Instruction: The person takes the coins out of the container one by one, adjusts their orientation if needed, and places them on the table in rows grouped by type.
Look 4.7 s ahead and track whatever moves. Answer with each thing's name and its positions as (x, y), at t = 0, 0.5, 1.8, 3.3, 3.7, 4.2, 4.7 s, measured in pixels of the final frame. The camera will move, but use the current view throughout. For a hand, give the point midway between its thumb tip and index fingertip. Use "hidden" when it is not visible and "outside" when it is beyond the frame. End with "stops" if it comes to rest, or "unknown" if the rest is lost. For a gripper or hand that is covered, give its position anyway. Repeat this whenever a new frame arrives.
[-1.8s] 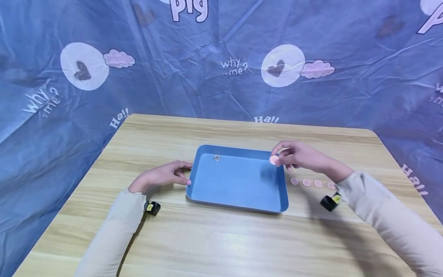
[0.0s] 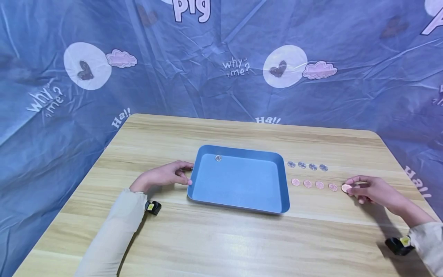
right hand: (352, 190) (351, 190) (269, 137) (220, 161) (221, 161) (223, 163) (225, 164)

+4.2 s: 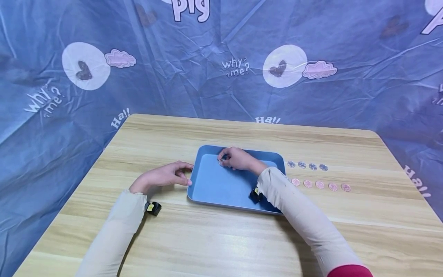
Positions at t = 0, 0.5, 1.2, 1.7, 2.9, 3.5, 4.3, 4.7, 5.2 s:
silver coin: (220, 162) (222, 163) (222, 165) (222, 165) (223, 165) (246, 157) (326, 159) (339, 167) (336, 167)
right hand: (223, 163) (224, 164) (224, 165) (223, 164) (226, 166) (250, 158) (332, 159) (344, 169) (342, 169)

